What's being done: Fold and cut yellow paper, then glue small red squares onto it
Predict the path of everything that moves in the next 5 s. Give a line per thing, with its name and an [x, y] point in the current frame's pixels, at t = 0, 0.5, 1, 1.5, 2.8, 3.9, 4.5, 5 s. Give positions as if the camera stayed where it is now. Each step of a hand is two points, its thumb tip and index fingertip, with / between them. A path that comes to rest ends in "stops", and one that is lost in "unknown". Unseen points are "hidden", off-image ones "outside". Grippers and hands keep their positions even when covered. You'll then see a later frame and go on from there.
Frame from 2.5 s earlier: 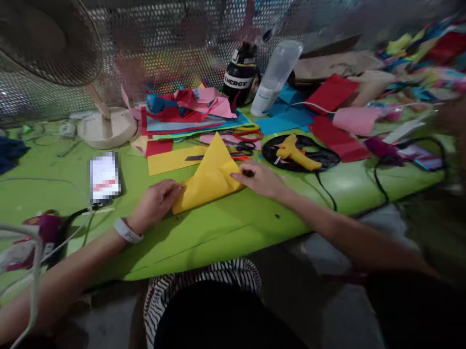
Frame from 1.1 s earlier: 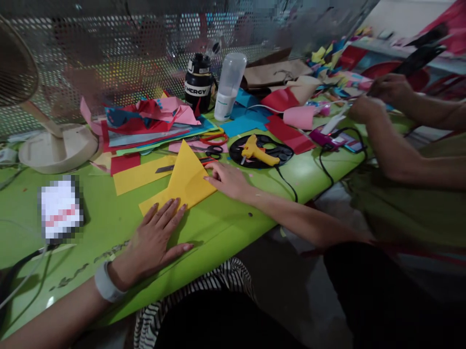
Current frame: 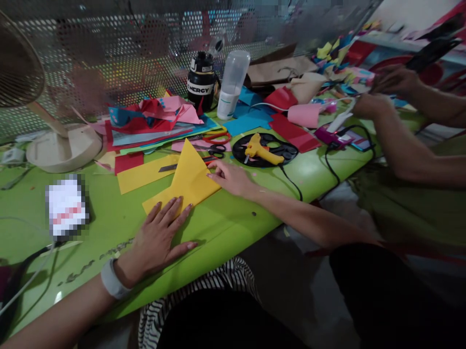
yellow paper sheet folded into a triangle: [189, 178] [190, 178] [190, 177] [189, 178] [189, 180] [192, 180] [191, 189] [178, 188]
left hand: [195, 246]/[193, 207] [195, 247]/[193, 209] [194, 247]/[191, 209] [194, 247]/[192, 208] [186, 254]/[189, 210] [202, 209]/[187, 213] [167, 232]/[142, 241] [177, 210]/[172, 199]
right hand: [209, 176]/[209, 169] [211, 173]/[209, 170] [198, 238]/[185, 204] [215, 223]/[207, 194] [215, 199]/[227, 188] [207, 207]/[221, 198] [209, 209]/[221, 197] [195, 206]/[206, 201]

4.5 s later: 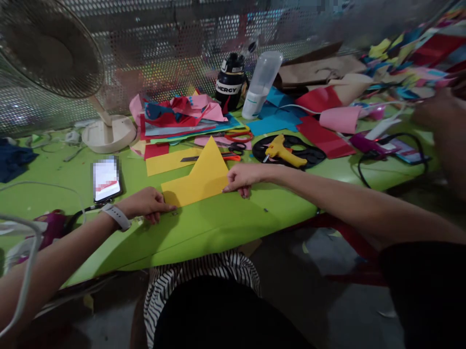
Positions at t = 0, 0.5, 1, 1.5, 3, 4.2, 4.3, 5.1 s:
yellow paper sheet folded into a triangle: [207, 176] [195, 174] [197, 173] [205, 169] stops
orange utility knife: [224, 158] [224, 158] [216, 153] [246, 143] [252, 179] [245, 183] [242, 183] [241, 186]
left hand: [182, 209]/[160, 214] [192, 190]/[189, 183] [207, 211]/[207, 184] [206, 215]/[206, 186] [211, 212]/[210, 182] stops
right hand: [221, 196]/[234, 189] [209, 193]/[220, 189] [220, 157]/[215, 152] [257, 150]/[253, 144] [263, 182]/[253, 176] [260, 187]/[248, 181] [259, 188]/[247, 181] [257, 190]/[245, 184]

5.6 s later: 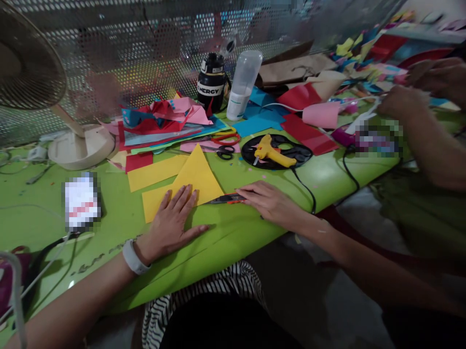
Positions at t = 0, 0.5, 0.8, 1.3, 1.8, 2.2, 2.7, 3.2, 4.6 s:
orange utility knife: [229, 199] [227, 201] [228, 199] [228, 198] [224, 202] [219, 203] [216, 206] [208, 209] [198, 210]
right hand: [247, 201]/[236, 194] [244, 202]/[232, 196] [246, 199]/[233, 194] [246, 198]/[233, 193] [244, 200]/[230, 195] [239, 203]/[225, 198] [236, 204]/[221, 201] [230, 208]/[216, 203] [222, 208]/[206, 201]

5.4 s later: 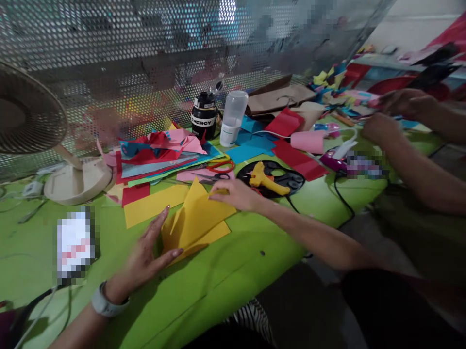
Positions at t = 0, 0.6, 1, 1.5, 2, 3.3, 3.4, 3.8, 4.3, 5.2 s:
yellow paper sheet folded into a triangle: [200, 231] [194, 226] [194, 229] [194, 229] [194, 229] [194, 229] [194, 229] [192, 225] [214, 261] [197, 233]
yellow paper offcut strip: [202, 208] [202, 180] [192, 172] [142, 148] [154, 177] [150, 182] [149, 185] [142, 189] stops
orange utility knife: [225, 217] [240, 196] stops
left hand: [178, 250]/[168, 211] [177, 238]/[174, 207] [197, 197]/[179, 163] [131, 158]/[131, 137] [136, 188]/[146, 166] [145, 185]/[142, 184] [140, 191]/[139, 188] [172, 213]/[163, 204] [194, 219]/[195, 222] [195, 260]/[200, 276]
right hand: [208, 197]/[210, 197] [207, 166]/[205, 168] [192, 157]/[189, 155] [180, 161]/[178, 160] unknown

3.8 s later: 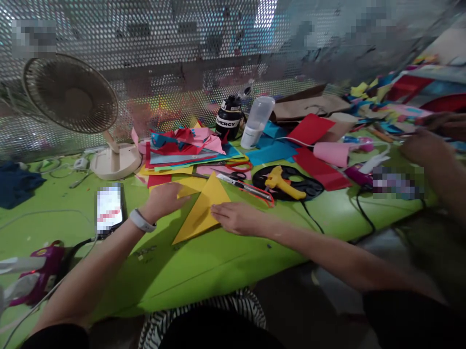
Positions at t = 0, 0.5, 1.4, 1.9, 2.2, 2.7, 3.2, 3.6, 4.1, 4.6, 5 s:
yellow paper sheet folded into a triangle: [207, 208] [224, 236] [211, 214] [211, 210] [211, 212] [208, 210] [212, 213] [209, 214] [212, 212] stops
left hand: [189, 197]/[182, 189] [210, 202]/[210, 207] [207, 234]/[209, 248] [205, 234]/[210, 232] [201, 232]/[209, 231] [205, 231]/[211, 228] [172, 236]/[183, 234] [186, 241]/[186, 228] [203, 230]/[202, 232] [206, 234]/[215, 221] [224, 261]/[219, 223]
right hand: [220, 223]/[210, 218] [241, 237]/[226, 234] [225, 228]/[212, 225] [227, 227]/[217, 225] [271, 222]/[256, 221] [224, 225]/[220, 225] [235, 225]/[228, 226] [234, 227]/[226, 227] [230, 228]/[230, 229] stops

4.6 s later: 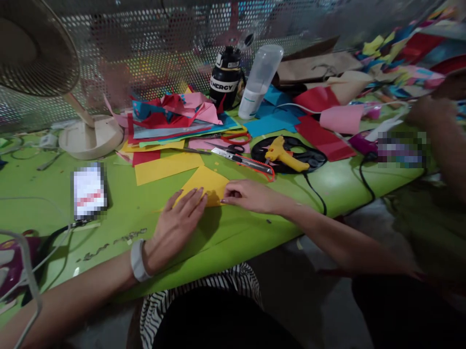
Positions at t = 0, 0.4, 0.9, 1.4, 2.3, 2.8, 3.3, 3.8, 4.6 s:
left hand: [198, 213]/[208, 199] [219, 239]/[213, 201] [220, 240]/[212, 199] [218, 236]/[214, 198] [220, 239]/[211, 201] [218, 239]/[210, 200] [213, 240]/[209, 199] [181, 245]/[167, 207] [219, 202]/[210, 209]
right hand: [223, 200]/[227, 202] [224, 202]/[227, 204] [214, 202]/[220, 202] [249, 191]/[259, 196] [216, 239]/[210, 201] [215, 237]/[209, 201] [238, 229]/[238, 192] [239, 231]/[239, 194] [219, 204]/[233, 205]

